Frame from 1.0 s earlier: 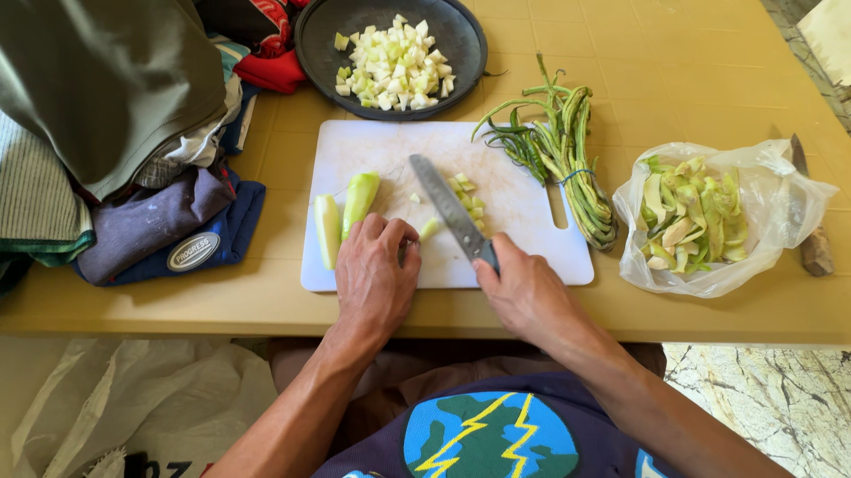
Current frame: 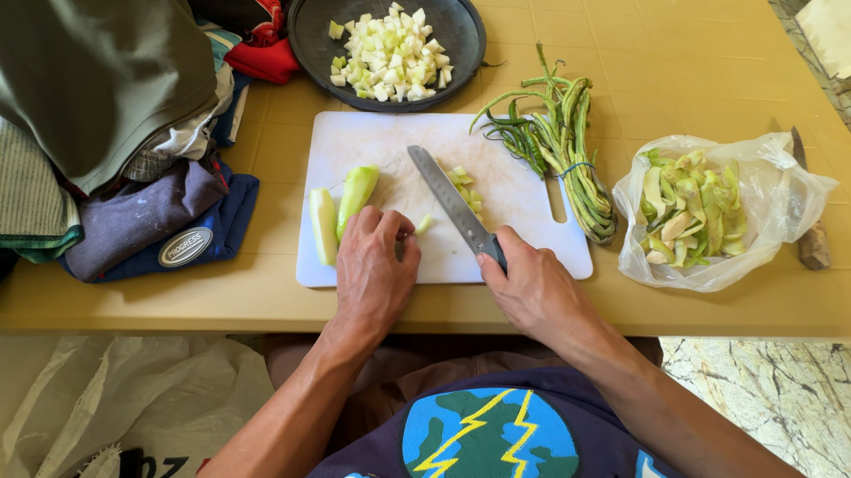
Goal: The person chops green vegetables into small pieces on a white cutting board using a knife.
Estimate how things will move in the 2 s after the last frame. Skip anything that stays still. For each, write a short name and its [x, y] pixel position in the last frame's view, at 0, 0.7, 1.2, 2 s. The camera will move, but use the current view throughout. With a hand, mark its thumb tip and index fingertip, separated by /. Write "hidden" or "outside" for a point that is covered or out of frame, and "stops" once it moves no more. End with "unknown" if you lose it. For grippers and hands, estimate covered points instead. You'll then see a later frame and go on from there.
kitchen knife with dark handle: [457, 211] [451, 212] [433, 216] [450, 212]
left hand: [412, 239]/[407, 232] [409, 243]/[403, 230] [409, 242]/[403, 223] [430, 228]/[420, 225]
right hand: [479, 254]/[497, 258] [475, 255]/[490, 257] [464, 263]/[482, 263] [474, 262]/[489, 263]

